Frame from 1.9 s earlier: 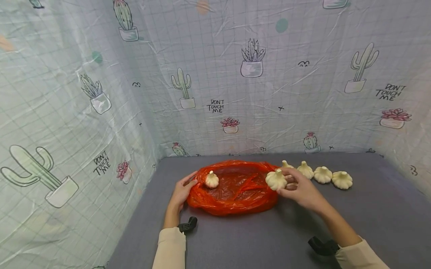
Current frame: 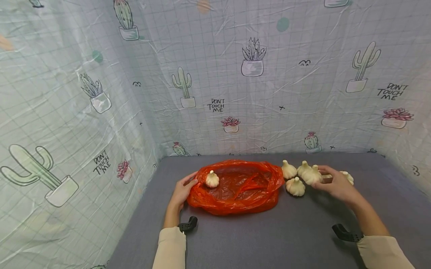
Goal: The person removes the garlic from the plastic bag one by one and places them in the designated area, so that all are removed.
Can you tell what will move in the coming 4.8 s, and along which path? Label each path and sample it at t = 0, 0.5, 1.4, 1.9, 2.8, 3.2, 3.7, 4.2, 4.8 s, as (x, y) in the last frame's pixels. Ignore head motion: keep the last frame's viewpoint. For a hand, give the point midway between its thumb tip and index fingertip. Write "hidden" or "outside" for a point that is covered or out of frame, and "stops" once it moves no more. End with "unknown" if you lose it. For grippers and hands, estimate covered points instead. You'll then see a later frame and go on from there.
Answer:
white garlic bulb: (311, 176) (312, 179) (312, 183) stops
right hand: (313, 176) (314, 179) (313, 183) (315, 184) (316, 180) (305, 172) (247, 193) (215, 184) (209, 180)

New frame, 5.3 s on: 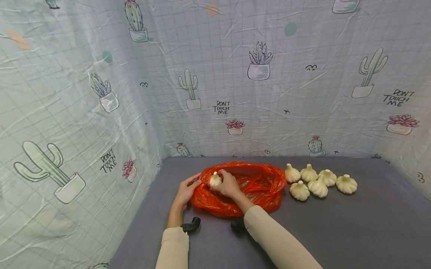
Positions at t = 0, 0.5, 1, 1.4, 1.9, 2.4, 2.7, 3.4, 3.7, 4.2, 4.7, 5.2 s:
white garlic bulb: (215, 180) (218, 182) (230, 185) (246, 187) (262, 189) (275, 189) (282, 188) (301, 184) (309, 182) (323, 182) (331, 185) (337, 188)
right hand: (212, 182) (214, 183) (227, 187) (244, 188) (260, 190) (272, 191) (279, 189) (299, 185) (307, 181) (319, 181) (330, 184) (334, 187)

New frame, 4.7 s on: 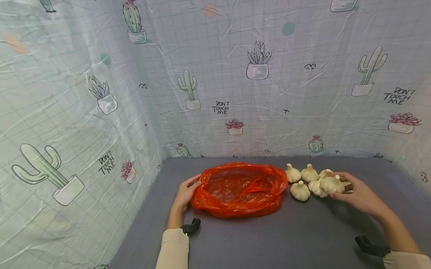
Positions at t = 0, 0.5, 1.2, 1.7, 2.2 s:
white garlic bulb: (332, 185) (338, 188) (339, 192) stops
right hand: (330, 184) (335, 187) (338, 192) stops

